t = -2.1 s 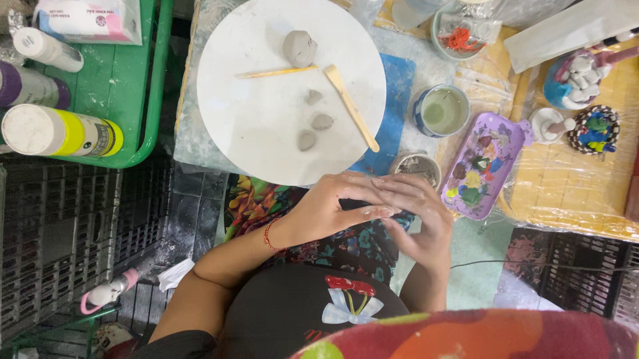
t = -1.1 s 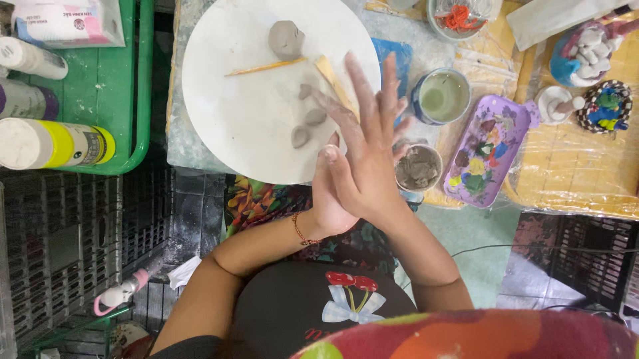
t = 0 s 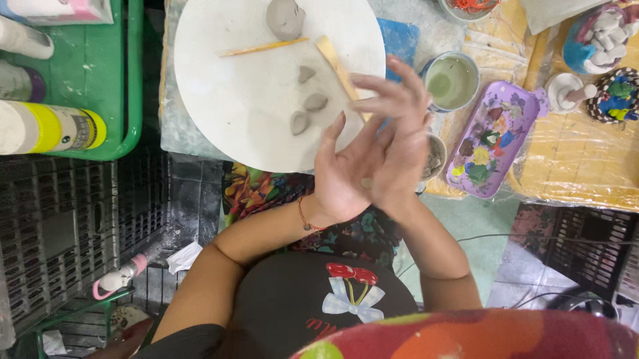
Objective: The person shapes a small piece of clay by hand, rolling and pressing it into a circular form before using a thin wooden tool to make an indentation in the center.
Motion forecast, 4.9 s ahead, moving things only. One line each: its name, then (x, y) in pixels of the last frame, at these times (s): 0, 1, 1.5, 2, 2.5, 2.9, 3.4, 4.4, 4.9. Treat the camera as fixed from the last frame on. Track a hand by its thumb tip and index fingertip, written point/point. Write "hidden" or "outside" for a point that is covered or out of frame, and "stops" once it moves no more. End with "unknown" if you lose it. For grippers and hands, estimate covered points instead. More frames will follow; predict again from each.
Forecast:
tiny gray clay pellet: (366, 183) (390, 181) (403, 179) (405, 168) (408, 158) (410, 150) (395, 155) (374, 146) (362, 141)
rounded gray clay piece: (300, 124) (300, 124) (300, 124) (300, 124) (300, 124) (300, 124) (306, 132) (368, 151) (358, 146)
left hand: (341, 116)/(400, 101) (398, 196)/(404, 176) (394, 185)/(392, 175) (397, 192)/(397, 174) (378, 183)/(381, 145) (309, 134)/(277, 95) (312, 137)/(307, 117) (372, 162)/(372, 128) (355, 153)/(359, 125)
right hand: (401, 131)/(354, 110) (399, 182)/(410, 179) (390, 190)/(410, 178) (396, 182)/(404, 178) (406, 173)/(409, 168) (418, 152)/(418, 134) (405, 157)/(405, 146) (380, 148)/(383, 141) (364, 148)/(378, 142)

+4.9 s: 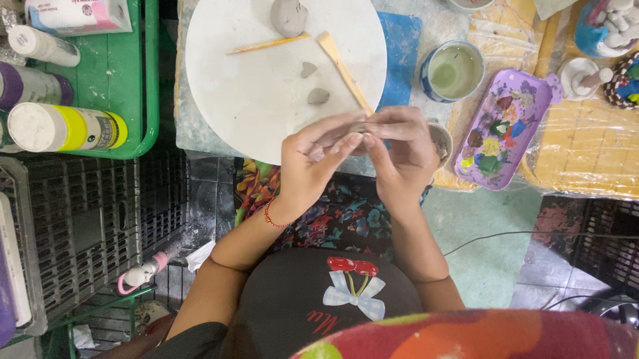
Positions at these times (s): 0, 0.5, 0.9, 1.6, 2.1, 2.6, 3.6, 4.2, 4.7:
rounded gray clay piece: (357, 133) (283, 102) (267, 97) (354, 129) (382, 124) (377, 129) (400, 123) (426, 116) (416, 114)
thin pointed wooden tool: (269, 44) (269, 44) (287, 42) (321, 40) (524, 115) (478, 168) (483, 181) (525, 161) (497, 149)
left hand: (354, 140)/(359, 113) (278, 103)/(272, 78) (265, 99)/(264, 73) (336, 133)/(344, 109) (372, 129)/(381, 107) (371, 135)/(380, 106) (385, 137)/(396, 97) (405, 137)/(415, 74) (403, 131)/(412, 81)
right hand: (364, 135)/(377, 128) (299, 93)/(290, 76) (250, 85)/(226, 34) (334, 75)/(350, 45) (521, 195)/(546, 145) (503, 165)/(503, 161) (411, 132)/(424, 119) (442, 110)/(449, 99) (425, 105)/(431, 91)

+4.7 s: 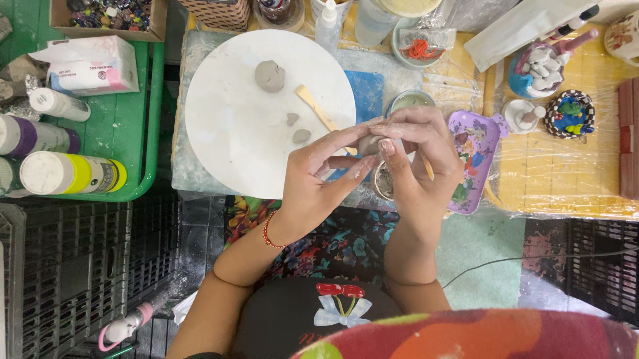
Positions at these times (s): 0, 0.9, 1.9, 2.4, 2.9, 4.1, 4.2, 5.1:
rounded gray clay piece: (370, 146) (359, 150) (366, 164) (369, 170) (365, 172) (357, 137) (364, 138) (376, 150)
thin pointed wooden tool: (427, 166) (421, 174) (421, 197) (421, 197) (414, 203) (439, 198) (424, 194) (409, 205)
left hand: (369, 162)/(371, 124) (359, 157)/(362, 132) (359, 173)/(351, 130) (360, 178)/(362, 157) (356, 177)/(358, 143) (347, 143)/(357, 122) (351, 145)/(361, 122) (366, 163)/(370, 138)
right hand: (382, 141)/(385, 130) (370, 151)/(374, 139) (388, 169)/(381, 153) (391, 178)/(380, 156) (388, 196)/(380, 162) (489, 221)/(436, 187) (433, 193)/(425, 181) (399, 191)/(424, 188)

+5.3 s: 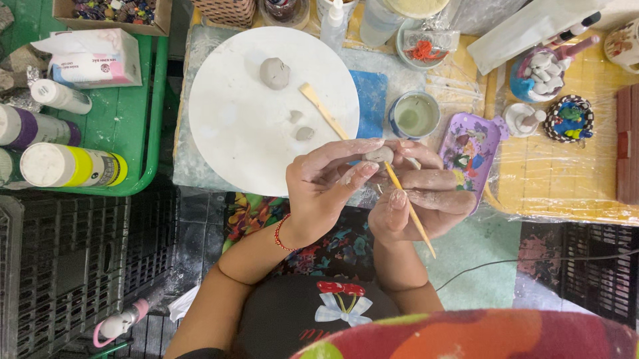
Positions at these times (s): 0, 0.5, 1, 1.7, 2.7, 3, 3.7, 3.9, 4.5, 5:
thin pointed wooden tool: (409, 208) (407, 211) (410, 213) (410, 211) (408, 211) (409, 211) (410, 212) (409, 212) (426, 209) (437, 190)
right hand: (398, 195)/(427, 194) (397, 199)/(424, 197) (404, 202)/(427, 199) (397, 201)/(426, 195) (396, 201)/(424, 195) (397, 200)/(424, 196) (399, 198)/(428, 197) (394, 195)/(421, 193) (428, 206)/(434, 190) (393, 180)/(402, 166)

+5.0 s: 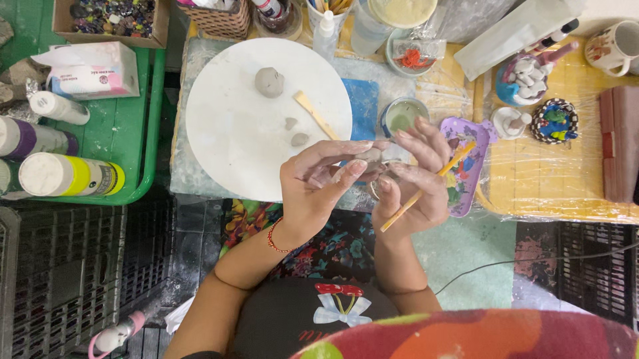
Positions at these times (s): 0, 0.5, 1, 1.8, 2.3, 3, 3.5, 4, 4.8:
rounded gray clay piece: (369, 157) (373, 162) (377, 163) (376, 166) (377, 168) (377, 171) (376, 170) (378, 170) (373, 167)
thin pointed wooden tool: (427, 187) (425, 185) (445, 188) (427, 204) (395, 222) (394, 224) (392, 222) (393, 221) (391, 217)
left hand: (361, 167)/(364, 147) (365, 176)/(368, 153) (361, 174)/(369, 150) (357, 172)/(374, 148) (358, 178)/(372, 155) (360, 180)/(371, 159) (358, 179)/(372, 156) (357, 182)/(371, 159) (359, 177)/(365, 157)
right hand: (385, 178)/(394, 165) (386, 170)/(389, 163) (434, 184)/(434, 170) (425, 216)/(439, 195) (385, 205)/(417, 208) (384, 204)/(393, 213) (382, 206)/(397, 215) (383, 207)/(406, 214) (382, 205)/(406, 205)

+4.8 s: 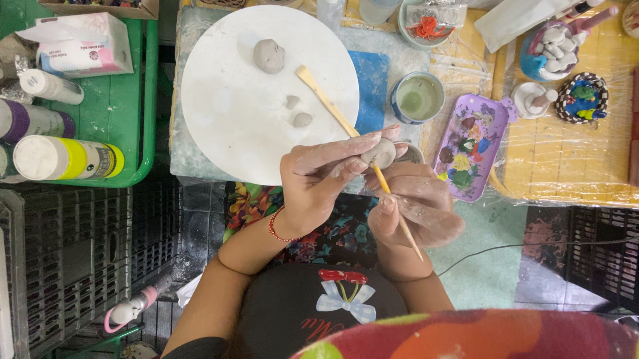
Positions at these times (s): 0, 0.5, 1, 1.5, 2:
rounded gray clay piece: (379, 154) (369, 137) (386, 156) (373, 141) (366, 140)
thin pointed wooden tool: (397, 210) (440, 187) (477, 177) (485, 145) (491, 177)
left hand: (363, 165)/(371, 143) (365, 160)/(369, 112) (378, 170)/(394, 134) (369, 155)/(378, 122) (363, 152)/(369, 124)
right hand: (388, 196)/(415, 198) (440, 187)/(446, 175) (500, 178)/(470, 156) (497, 137)/(470, 139) (465, 157)/(479, 168)

